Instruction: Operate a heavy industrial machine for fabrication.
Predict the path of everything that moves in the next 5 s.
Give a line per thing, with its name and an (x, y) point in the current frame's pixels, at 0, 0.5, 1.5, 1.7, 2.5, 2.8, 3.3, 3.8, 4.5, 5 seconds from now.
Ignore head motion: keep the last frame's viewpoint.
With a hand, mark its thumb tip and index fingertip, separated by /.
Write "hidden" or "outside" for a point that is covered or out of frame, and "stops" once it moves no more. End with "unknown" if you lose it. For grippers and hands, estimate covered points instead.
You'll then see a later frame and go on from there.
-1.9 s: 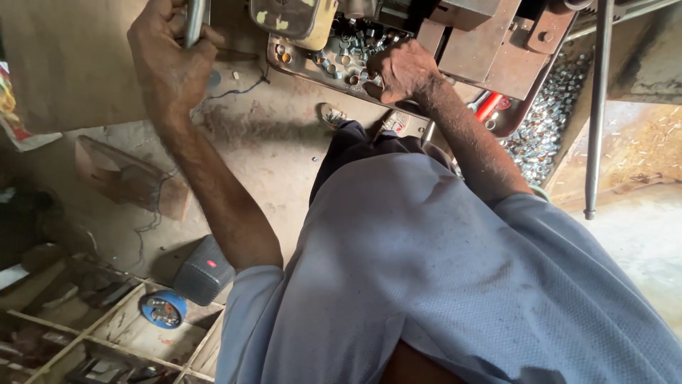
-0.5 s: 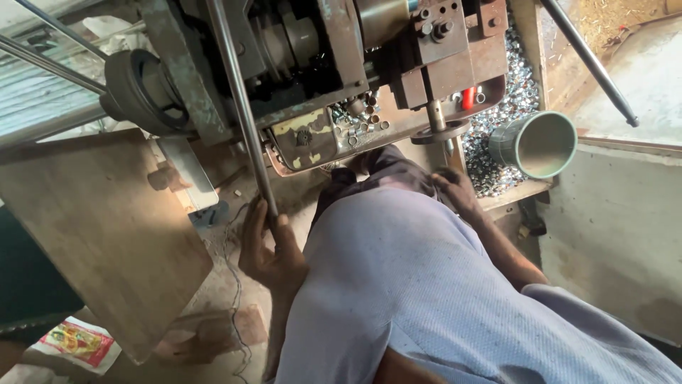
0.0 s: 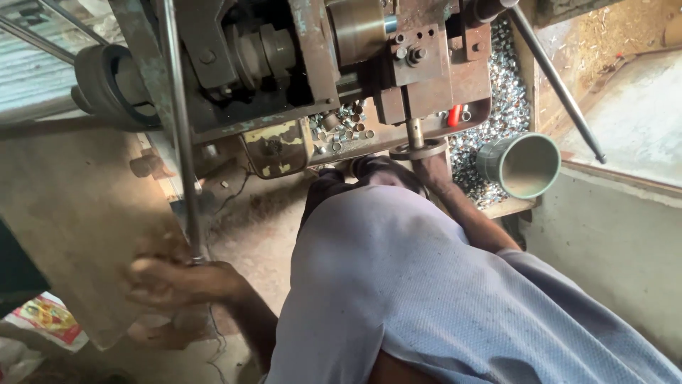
long steel lever: (181, 115) (175, 144) (139, 125) (134, 136) (133, 141) (133, 143) (129, 143) (128, 148) (131, 139) (144, 145)
left hand: (139, 260)/(121, 259) (129, 311)/(124, 285) (121, 260)/(76, 292) (111, 282)/(71, 301) (102, 303)/(72, 301) (76, 319)/(89, 293) (112, 289)/(72, 306) (78, 323)/(77, 298) (108, 273)/(76, 287) (123, 293)/(103, 290)
right hand: (410, 154)/(410, 150) (410, 158)/(402, 152) (386, 176)/(381, 174) (423, 175)/(412, 173) (412, 166)/(410, 165) (425, 164)/(414, 177) (460, 142)/(437, 166) (460, 137)/(436, 163) (424, 167)/(424, 172) (419, 160)/(414, 155)

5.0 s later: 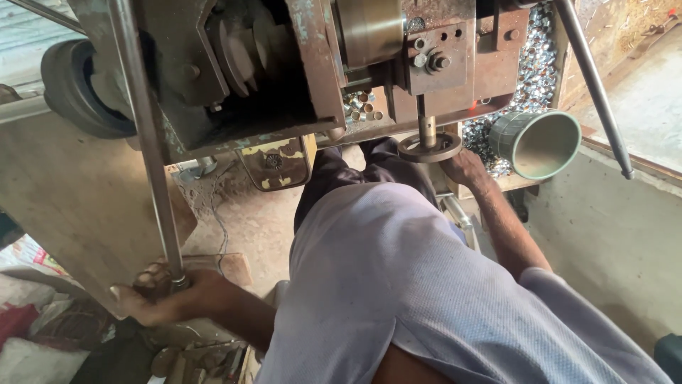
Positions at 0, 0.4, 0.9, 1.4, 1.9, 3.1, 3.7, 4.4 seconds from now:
round metal handwheel: (429, 147) (430, 152) (429, 161) (430, 154) stops
left hand: (139, 289)/(119, 285) (127, 305)/(130, 290) (136, 270)/(88, 317) (130, 273)/(90, 302) (128, 265)/(91, 298) (142, 280)/(111, 294) (127, 278)/(86, 297) (134, 266)/(89, 299)
right hand: (431, 152)/(426, 145) (405, 161)/(403, 155) (445, 171)/(437, 164) (463, 147)/(443, 169) (483, 136)/(453, 156) (428, 153)/(419, 148) (411, 162)/(411, 156) (483, 135)/(452, 152)

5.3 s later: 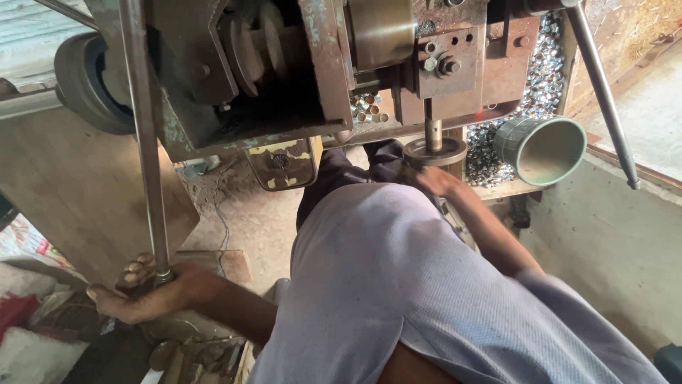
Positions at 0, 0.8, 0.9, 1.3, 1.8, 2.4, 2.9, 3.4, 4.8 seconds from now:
left hand: (106, 303)/(101, 285) (124, 273)/(88, 294) (134, 258)/(88, 298) (128, 264)/(87, 298) (131, 273)/(92, 297) (129, 274)/(95, 293) (138, 259)/(86, 301) (138, 262)/(84, 298) (148, 276)/(116, 293)
right hand: (420, 175)/(416, 165) (411, 165)/(410, 167) (427, 163)/(420, 178) (485, 142)/(451, 153) (459, 152)/(438, 168) (416, 172)/(411, 164) (433, 173)/(422, 166) (468, 149)/(443, 157) (427, 163)/(423, 163)

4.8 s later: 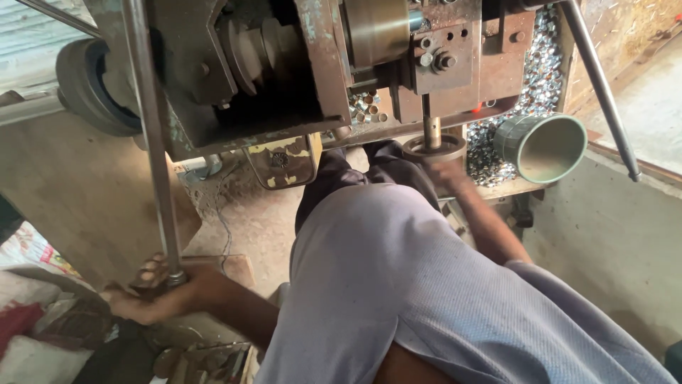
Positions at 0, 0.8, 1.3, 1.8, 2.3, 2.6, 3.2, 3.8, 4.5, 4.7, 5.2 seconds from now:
long steel lever: (153, 137) (146, 133) (145, 134) (148, 133) (146, 136) (143, 136) (144, 137) (144, 137) (144, 137) (153, 135) (138, 135)
left hand: (144, 276)/(112, 293) (117, 291)/(85, 287) (126, 264)/(87, 294) (122, 276)/(87, 287) (142, 259)/(98, 298) (139, 252)/(83, 301) (133, 259)/(82, 298) (140, 258)/(85, 298) (133, 259)/(87, 297) (131, 283)/(108, 283) (142, 261)/(85, 298)
right hand: (427, 167)/(423, 167) (424, 167)/(418, 169) (487, 140)/(456, 160) (411, 163)/(411, 164) (422, 161)/(414, 157) (414, 161)/(409, 156) (455, 154)/(435, 165) (481, 143)/(450, 159) (423, 175)/(414, 170) (425, 158)/(419, 148) (436, 155)/(432, 154)

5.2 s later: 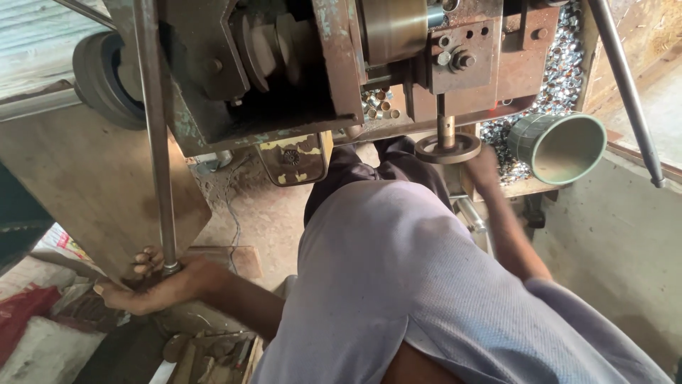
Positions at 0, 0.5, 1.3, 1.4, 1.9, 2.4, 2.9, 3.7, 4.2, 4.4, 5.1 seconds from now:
long steel lever: (157, 126) (162, 128) (160, 126) (161, 126) (165, 127) (164, 132) (164, 131) (173, 131) (167, 132) stops
left hand: (159, 250)/(104, 285) (169, 241)/(105, 286) (169, 241)/(105, 284) (166, 241)/(106, 283) (159, 258)/(120, 286) (157, 253)/(106, 286) (156, 256)/(108, 286) (141, 265)/(112, 274) (159, 249)/(113, 293) (158, 251)/(107, 288) (157, 250)/(108, 288)
right hand: (452, 151)/(448, 150) (501, 140)/(466, 151) (432, 159)/(430, 160) (456, 153)/(450, 154) (439, 156)/(432, 151) (433, 165)/(438, 157) (507, 141)/(469, 151) (472, 162)/(463, 163) (439, 161)/(434, 153) (449, 174)/(440, 167) (505, 142)/(470, 152)

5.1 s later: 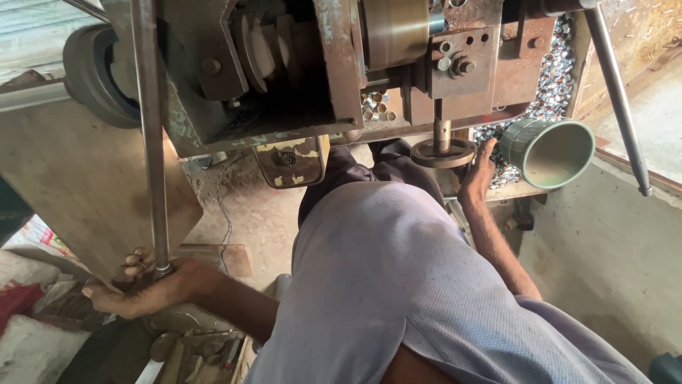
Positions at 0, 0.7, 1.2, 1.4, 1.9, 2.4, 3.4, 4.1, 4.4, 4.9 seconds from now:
right hand: (496, 142)/(460, 151) (425, 156)/(417, 167) (427, 156)/(424, 155) (429, 155)/(424, 153) (428, 160)/(422, 159) (497, 137)/(462, 150) (426, 171)/(421, 167) (443, 156)/(439, 146) (466, 151)/(445, 163) (495, 138)/(458, 148)

